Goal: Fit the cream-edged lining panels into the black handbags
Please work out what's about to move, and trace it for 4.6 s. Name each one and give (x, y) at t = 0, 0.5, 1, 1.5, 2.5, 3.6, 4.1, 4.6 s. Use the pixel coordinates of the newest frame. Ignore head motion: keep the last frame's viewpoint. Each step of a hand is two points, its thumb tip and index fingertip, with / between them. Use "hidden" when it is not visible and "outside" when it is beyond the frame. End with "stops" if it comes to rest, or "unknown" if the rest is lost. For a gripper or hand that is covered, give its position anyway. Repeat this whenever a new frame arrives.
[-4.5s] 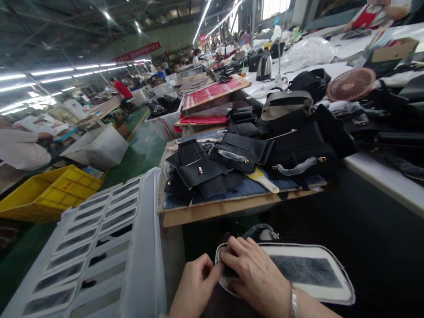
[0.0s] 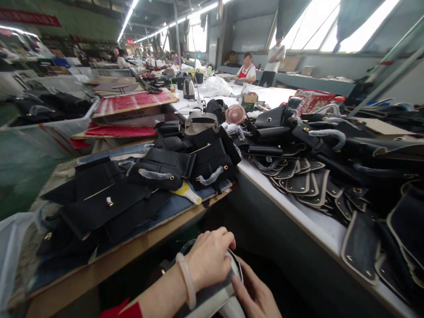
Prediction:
black handbag with cream-edged panel: (205, 293) (203, 287) (203, 290) (190, 287) (200, 273) (191, 293) (201, 289) (197, 292)
left hand: (224, 258)/(234, 254) (227, 262)/(234, 253) (226, 262)/(234, 258) (238, 276)/(235, 275) (226, 282)/(234, 270) (203, 257)/(212, 253) (227, 250)/(228, 256) (221, 253)/(225, 255)
right hand: (233, 278)/(229, 257) (235, 271)/(227, 254) (235, 272)/(232, 256) (234, 276)/(230, 257) (237, 255)/(233, 261) (226, 256)/(222, 245) (234, 247)/(214, 267) unknown

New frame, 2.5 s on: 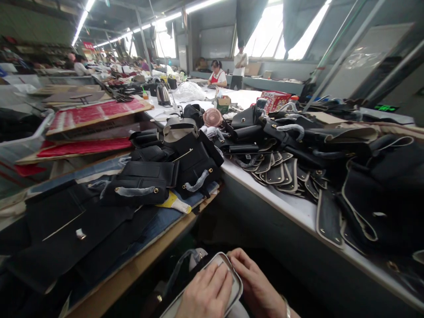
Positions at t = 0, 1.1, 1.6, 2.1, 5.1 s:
black handbag with cream-edged panel: (199, 288) (192, 314) (202, 305) (199, 310) outside
left hand: (226, 289)/(232, 273) (200, 271)/(209, 263) (223, 255)/(224, 261) (217, 260)/(222, 260) unknown
right hand: (233, 257)/(230, 264) (222, 261)/(218, 251) (229, 249)/(213, 276) unknown

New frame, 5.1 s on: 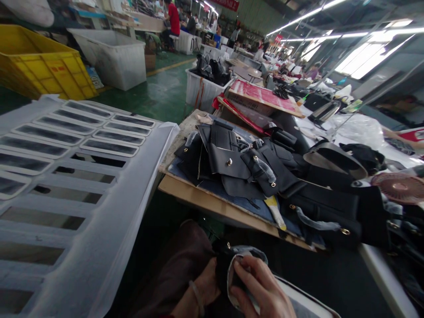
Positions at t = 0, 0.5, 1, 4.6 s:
black handbag with cream-edged panel: (272, 292) (265, 292) (264, 290) (297, 316)

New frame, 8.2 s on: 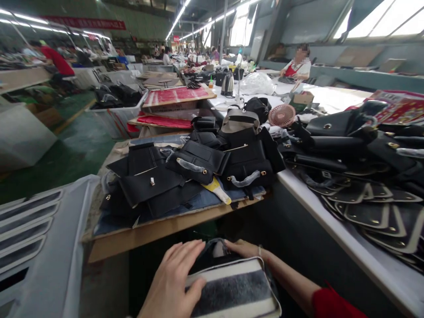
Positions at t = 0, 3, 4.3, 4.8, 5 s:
black handbag with cream-edged panel: (225, 284) (221, 276) (202, 298) (199, 295) (183, 304)
left hand: (194, 278)/(203, 246) (249, 275)/(251, 261) unknown
right hand: (221, 239)/(228, 258) (219, 227)/(221, 229) (196, 254)/(206, 271) (168, 278)/(170, 286) (171, 269)/(173, 274)

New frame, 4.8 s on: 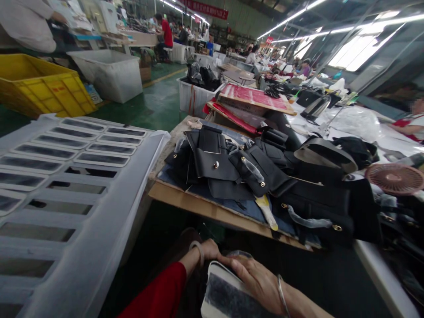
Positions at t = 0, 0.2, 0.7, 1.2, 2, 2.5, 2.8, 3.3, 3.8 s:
black handbag with cream-edged panel: (235, 292) (237, 292) (241, 296) (241, 296) (242, 302) (248, 306) (256, 304) (243, 304) (238, 304)
left hand: (236, 253)/(234, 251) (230, 233)/(226, 243) (233, 274)/(236, 263) (230, 274)/(234, 267) (223, 279)/(228, 274) (223, 280)/(228, 277) (223, 276)/(229, 275) (223, 280)/(224, 270) (225, 255)/(221, 261)
right hand: (233, 260)/(218, 264) (235, 254)/(221, 256) (240, 268)/(244, 285) (247, 271)/(241, 281) (238, 273)/(221, 259) (240, 259)/(221, 263) (252, 277)/(233, 262) (228, 263)/(216, 277) (219, 267)/(216, 272)

